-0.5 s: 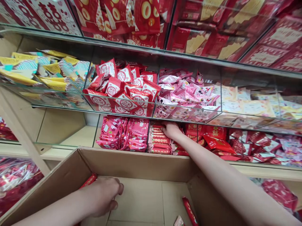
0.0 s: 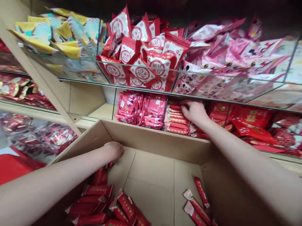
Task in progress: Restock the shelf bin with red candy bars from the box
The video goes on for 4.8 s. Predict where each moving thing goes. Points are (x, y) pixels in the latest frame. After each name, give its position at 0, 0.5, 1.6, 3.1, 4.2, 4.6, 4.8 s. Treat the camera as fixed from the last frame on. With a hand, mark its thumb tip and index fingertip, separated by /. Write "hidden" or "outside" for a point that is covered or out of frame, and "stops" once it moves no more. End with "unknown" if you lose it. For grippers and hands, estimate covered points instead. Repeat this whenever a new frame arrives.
red candy bar: hidden (138, 165) (155, 166) (174, 106) (183, 105) hidden hidden
red candy bar: hidden (135, 159) (143, 157) (160, 149) (167, 139) (185, 112) (175, 106)
red candy bar: hidden hidden (125, 175) (147, 153) (136, 151) (137, 157) (141, 156)
right hand: (182, 107)/(179, 104) (156, 145)/(152, 146) (153, 146)/(154, 146) (179, 108)/(178, 106) (181, 138)/(176, 126) (190, 116)/(188, 111) (183, 107)/(182, 105)

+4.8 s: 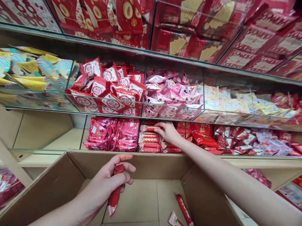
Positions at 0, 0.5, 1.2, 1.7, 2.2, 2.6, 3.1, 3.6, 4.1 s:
red candy bar: (115, 189) (122, 171) (133, 164) (136, 166) (139, 173) (141, 174) (138, 188) (134, 179) (166, 127)
left hand: (131, 174)/(132, 158) (129, 164)/(127, 156) (126, 159)/(129, 159) (130, 170)/(131, 160) (137, 178)/(135, 164) (136, 182)/(134, 166) (144, 187)/(147, 180) (143, 178)/(135, 170) (140, 188)/(140, 182)
right hand: (156, 129)/(155, 126) (149, 134)/(149, 135) (144, 169)/(144, 166) (146, 166)/(149, 150) (149, 157)/(150, 155) (148, 157)/(149, 160) (147, 159)/(148, 162) (133, 189)/(139, 166) (176, 132)/(173, 131)

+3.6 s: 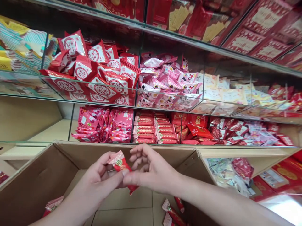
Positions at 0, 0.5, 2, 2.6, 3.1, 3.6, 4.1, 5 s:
red candy bar: (125, 171) (161, 118) (162, 116) (162, 116) hidden hidden hidden hidden
red candy bar: hidden hidden outside (147, 207) (135, 174) (137, 166) (141, 155) hidden
red candy bar: hidden hidden hidden hidden (157, 201) (157, 217) stops
red candy bar: hidden hidden hidden (125, 212) (125, 184) stops
left hand: (134, 170)/(126, 162) (131, 180)/(131, 173) unknown
right hand: (123, 182)/(130, 157) (171, 123)/(168, 122) outside/(157, 221) unknown

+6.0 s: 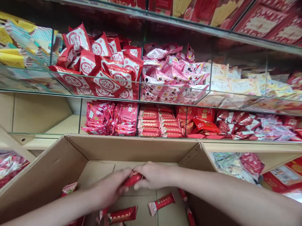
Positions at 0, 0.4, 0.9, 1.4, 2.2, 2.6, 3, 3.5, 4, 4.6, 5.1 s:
red candy bar: (133, 180) (135, 154) (131, 148) (146, 127) hidden hidden hidden hidden hidden hidden hidden
red candy bar: (104, 212) (101, 181) (102, 174) (105, 177) (109, 174) (110, 157) (127, 143) (131, 139) (133, 144) (135, 149) (125, 153)
left hand: (128, 189)/(132, 185) (128, 156)/(130, 155) (124, 144)/(124, 151) (125, 142)/(127, 142) (129, 144)/(130, 146) (118, 131)/(117, 134) (120, 136)/(122, 134) (125, 146)/(125, 138) (121, 141)/(125, 140) (131, 159)/(132, 152) (134, 155)/(128, 153)
right hand: (135, 190)/(136, 180) (141, 153)/(137, 158) (142, 149)/(140, 154) (154, 135)/(150, 130) (169, 107)/(168, 98) (141, 133)/(143, 130) (134, 147)/(131, 145) (142, 133)/(142, 133) (141, 150)/(140, 146) (142, 140)/(142, 140) (133, 163)/(131, 156)

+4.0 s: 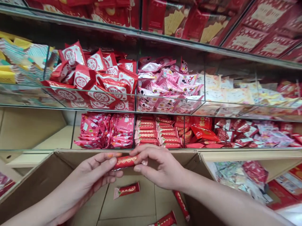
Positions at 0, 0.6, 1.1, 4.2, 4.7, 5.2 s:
red candy bar: (128, 162) (132, 167) (120, 173) hidden hidden hidden
red candy bar: (164, 220) (164, 220) (164, 220) hidden hidden (139, 194)
left hand: (117, 158)/(120, 155) (127, 179)/(128, 170) (131, 173)/(124, 171) unknown
right hand: (137, 168)/(136, 165) (138, 157)/(139, 155) (129, 184)/(127, 175) unknown

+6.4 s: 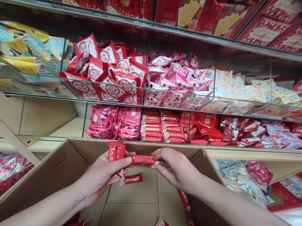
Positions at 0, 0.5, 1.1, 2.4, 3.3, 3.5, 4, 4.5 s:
red candy bar: (143, 160) (144, 158) (138, 187) (166, 117) hidden hidden hidden hidden
red candy bar: (121, 154) (121, 153) (138, 172) (129, 157) (140, 155) (139, 154) stops
red candy bar: (112, 154) (112, 153) (130, 168) (119, 158) (119, 160) (116, 158) (114, 156) (112, 152)
left hand: (133, 158)/(131, 155) (133, 161)/(129, 154) (146, 177)/(142, 167) (141, 161)/(134, 160) (138, 166)/(133, 160) (135, 163)/(130, 160) (133, 161)/(128, 159) (129, 156)/(126, 152)
right hand: (155, 167)/(154, 162) (154, 164)/(153, 153) (146, 171)/(143, 164) (175, 120)/(170, 120) (147, 148)/(150, 147) (152, 147)/(149, 146) (152, 151)/(151, 142) (153, 153)/(150, 144)

